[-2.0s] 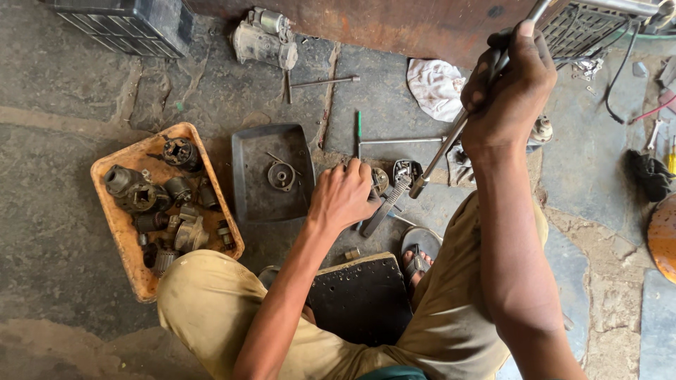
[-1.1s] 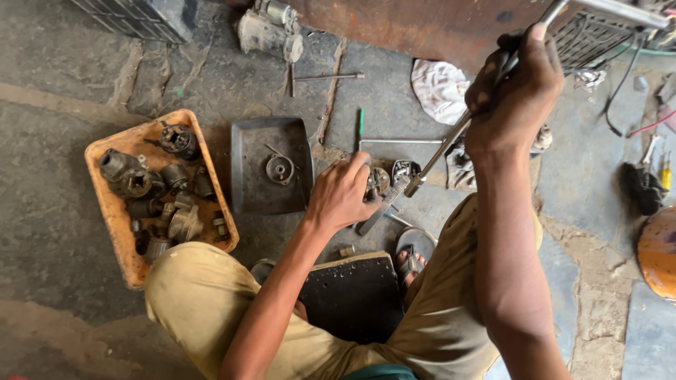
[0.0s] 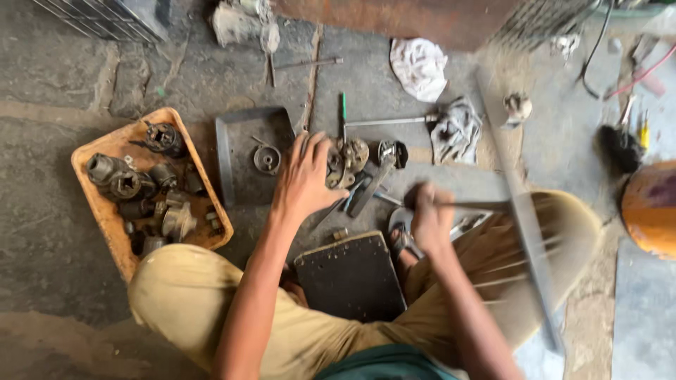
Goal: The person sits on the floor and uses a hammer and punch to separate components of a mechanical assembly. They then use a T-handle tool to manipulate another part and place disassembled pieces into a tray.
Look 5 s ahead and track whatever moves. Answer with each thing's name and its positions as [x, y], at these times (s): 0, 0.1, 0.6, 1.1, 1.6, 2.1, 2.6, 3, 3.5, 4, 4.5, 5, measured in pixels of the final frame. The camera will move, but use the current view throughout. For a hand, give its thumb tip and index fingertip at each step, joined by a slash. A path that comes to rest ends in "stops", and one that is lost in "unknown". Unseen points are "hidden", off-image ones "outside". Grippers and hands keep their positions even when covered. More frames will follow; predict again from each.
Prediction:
silver T-handle socket wrench: [470, 206] [457, 212] [412, 253] [394, 242] [396, 241] [501, 186] [378, 144] [380, 147] [375, 147] [380, 141] [427, 152] [407, 167]
round brush holder plate: [335, 167] [338, 171] [339, 172] [336, 171] [328, 168] [331, 175] [336, 172] [336, 173] [340, 173] [330, 172] [244, 165] [259, 191]
left hand: [344, 195]/[327, 139] [343, 197]/[331, 140] [341, 189]/[336, 143] [335, 187]/[333, 143] [337, 183]/[327, 142] [331, 191]/[336, 143] [331, 190]/[340, 144] [331, 193]/[343, 148] [334, 191]/[343, 149] [331, 192]/[336, 144] [266, 177]/[235, 147] [280, 188]/[256, 157]
right hand: [435, 173]/[420, 186] [425, 216]/[415, 236] [416, 265]/[414, 270] [394, 255]/[396, 258] [397, 254]/[399, 260] [472, 224]/[466, 250] [356, 172]/[352, 173] [352, 166]/[356, 172] [354, 167]/[353, 178] [358, 170]/[357, 175] [406, 168]/[409, 175] [399, 173]/[400, 184]

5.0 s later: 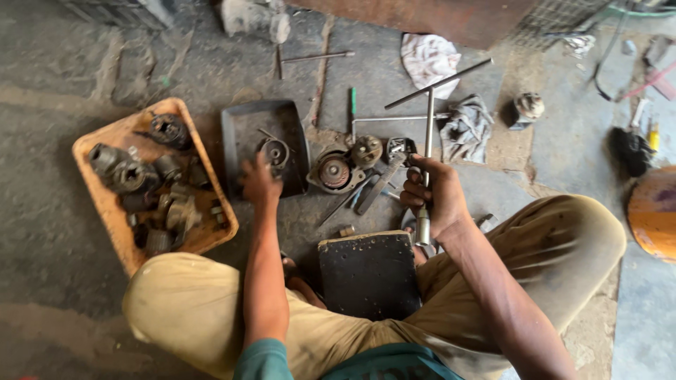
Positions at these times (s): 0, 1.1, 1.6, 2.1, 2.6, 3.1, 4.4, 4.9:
silver T-handle socket wrench: [429, 148] [440, 184] [429, 174] [447, 183] stops
copper-wound armature with pinion: [334, 171] [314, 166] [326, 167] [261, 165] [233, 172] [250, 173] [244, 163] [244, 163]
starter drive housing with solenoid: [362, 155] [359, 154] [375, 123] [398, 120] [403, 114] [407, 116] [403, 108] [355, 149]
left hand: [283, 173]/[257, 137] [331, 173]/[309, 147] [337, 161]/[324, 153] [251, 161]/[242, 159] [220, 173]/[218, 180] [250, 171]/[232, 174] [75, 177]/[67, 163] [335, 168]/[349, 154]
right hand: [419, 155]/[420, 168] [426, 186]/[424, 195] [421, 181]/[424, 187] [428, 193]/[439, 192] [381, 151]/[383, 135] [361, 116]/[367, 106] [381, 132]/[379, 121] [349, 161]/[332, 123]

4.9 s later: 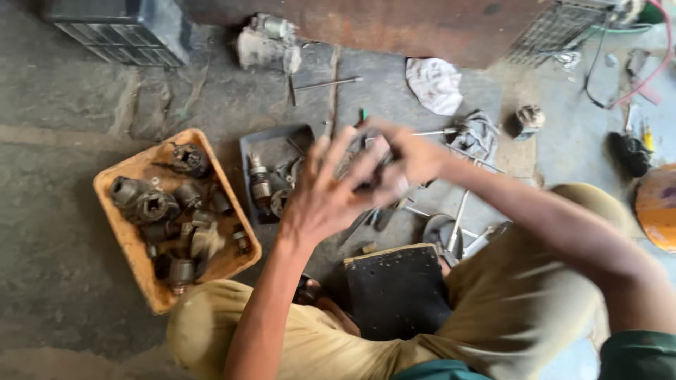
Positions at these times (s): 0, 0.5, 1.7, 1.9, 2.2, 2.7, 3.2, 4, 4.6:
starter drive housing with solenoid: [378, 164] [356, 187] [347, 195] [346, 194] [352, 194] stops
blue-grip T-handle wrench: [412, 209] [412, 209] [412, 209] [412, 209] [412, 209] [414, 217] [432, 211] [476, 171] [469, 201]
flat wire brush: [387, 214] [387, 214] [418, 225] [443, 234] [489, 199] [485, 161] stops
dark steel T-handle wrench: [355, 228] [355, 228] [383, 226] [403, 230] [428, 206] [452, 193] stops
left hand: [362, 183]/[384, 166] [346, 184]/[371, 179] [320, 211]/[321, 186] [320, 210]/[320, 186] [317, 204]/[323, 187] [317, 202]/[323, 186] [321, 195]/[330, 177] [343, 200]/[338, 169] [342, 208]/[343, 171]
right hand: [374, 175]/[354, 139] [332, 134]/[324, 142] [402, 205]/[398, 196] [426, 213]/[427, 208] [461, 180]/[464, 161] [364, 217]/[382, 198] [381, 184]/[393, 184] [517, 171]/[512, 177] [502, 194]/[503, 203]

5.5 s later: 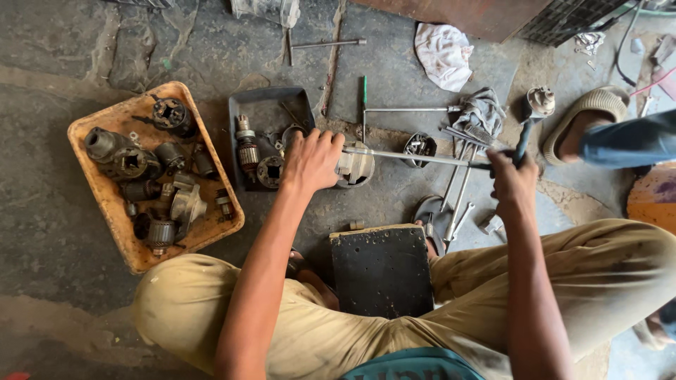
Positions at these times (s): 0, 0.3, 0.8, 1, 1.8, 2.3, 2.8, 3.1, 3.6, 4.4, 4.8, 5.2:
starter drive housing with solenoid: [352, 165] [354, 162] [353, 165] [351, 163] [348, 160] [346, 156] [342, 154] [344, 155] stops
blue-grip T-handle wrench: [456, 163] [453, 168] [455, 166] [459, 161] [455, 126] [450, 116] [430, 118] [436, 126] [434, 126] [431, 117] [443, 117] [440, 110]
left hand: [327, 165]/[334, 143] [335, 170]/[346, 134] [325, 167]/[337, 152] [322, 167]/[335, 151] [342, 175]/[331, 143] [341, 170]/[332, 135] [345, 169]/[318, 137] [345, 171]/[320, 145] [348, 171]/[322, 144] stops
right hand: [492, 149]/[497, 158] [487, 152]/[491, 171] [488, 156]/[493, 172] [495, 152]/[503, 175] [522, 119]/[513, 102] [495, 72]/[488, 75] [501, 78]/[480, 87] [505, 102]/[481, 102] [487, 94]/[470, 94] [485, 88]/[473, 80] [493, 98]/[484, 99] [509, 71]/[487, 86]

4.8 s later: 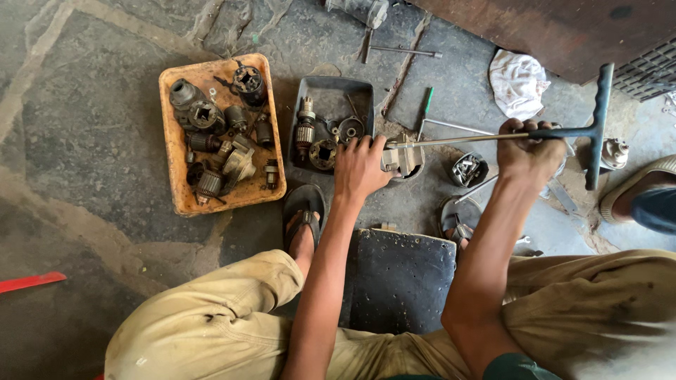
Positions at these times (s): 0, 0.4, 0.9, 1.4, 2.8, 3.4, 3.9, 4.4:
blue-grip T-handle wrench: [509, 136] [509, 127] [508, 136] [509, 135] [510, 141] [525, 146] [536, 145] [534, 153]
left hand: [399, 174]/[381, 140] [399, 174]/[382, 140] [396, 172]/[383, 138] [395, 173]/[383, 137] [399, 174]/[382, 140] [401, 165]/[382, 142] [409, 138]/[396, 141] [386, 143]/[371, 123]
right hand: [561, 135]/[552, 134] [586, 111]/[558, 122] [550, 118]/[541, 119] [571, 135]/[550, 128] [571, 143]/[548, 128] [601, 148]/[575, 136] [635, 149]/[603, 136] [632, 142]/[585, 139]

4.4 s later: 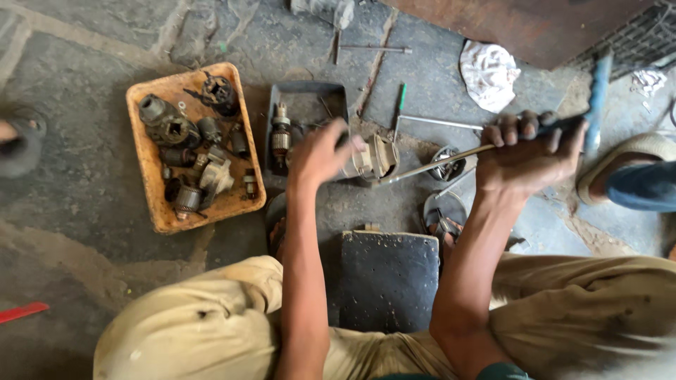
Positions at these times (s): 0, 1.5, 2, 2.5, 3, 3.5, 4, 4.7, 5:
blue-grip T-handle wrench: [502, 145] [487, 150] [482, 152] [483, 150] [480, 151] [478, 154] [476, 146] [484, 140] [484, 137]
left hand: [360, 144]/[343, 125] [367, 174]/[366, 138] [369, 175]/[368, 139] [369, 176]/[360, 143] [376, 174]/[364, 149] [375, 171]/[362, 149] stops
right hand: [592, 128]/[548, 128] [581, 133]/[566, 136] [548, 131]/[545, 135] [572, 153]/[544, 136] [555, 150]/[535, 137] [538, 149]/[518, 138] [535, 124]/[527, 131] [559, 124]/[534, 121] [548, 113]/[531, 115]

